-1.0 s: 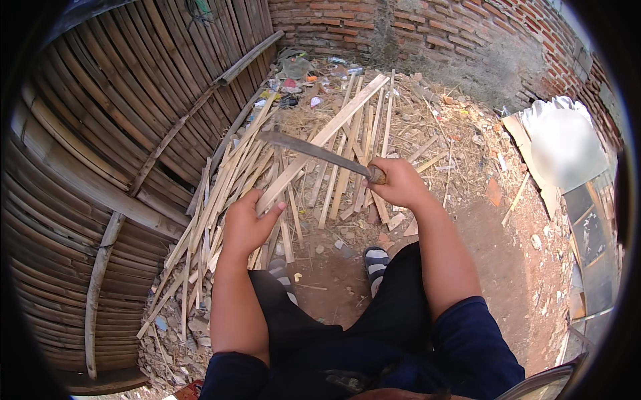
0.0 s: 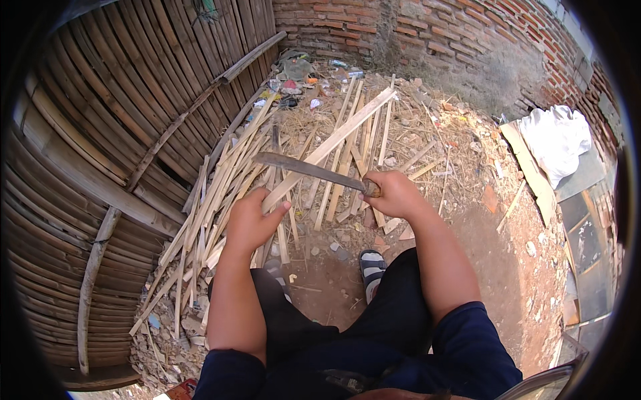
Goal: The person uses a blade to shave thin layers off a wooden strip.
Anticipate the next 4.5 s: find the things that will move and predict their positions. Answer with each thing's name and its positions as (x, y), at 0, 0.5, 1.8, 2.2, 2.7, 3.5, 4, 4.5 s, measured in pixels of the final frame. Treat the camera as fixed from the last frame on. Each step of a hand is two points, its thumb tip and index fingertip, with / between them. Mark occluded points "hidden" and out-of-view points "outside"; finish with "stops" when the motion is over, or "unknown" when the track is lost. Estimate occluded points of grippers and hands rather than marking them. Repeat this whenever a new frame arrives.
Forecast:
long metal machete with wooden handle: (317, 172) (356, 131) (339, 150) (345, 140) (309, 178) (333, 150) (309, 178) (338, 152)
right hand: (365, 197)/(368, 188) (378, 176)/(385, 167) (373, 188)/(379, 177) (374, 182)/(380, 170) (360, 200)/(364, 187) (370, 187)/(375, 174) (359, 203)/(364, 189) (373, 188)/(378, 177)

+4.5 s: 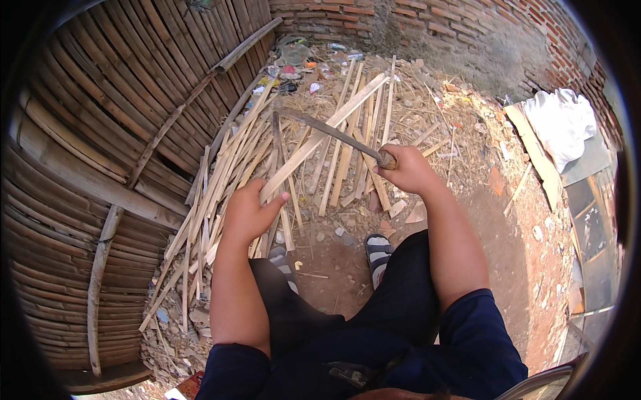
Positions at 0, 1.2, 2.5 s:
long metal machete with wooden handle: (339, 135) (356, 122) (331, 145)

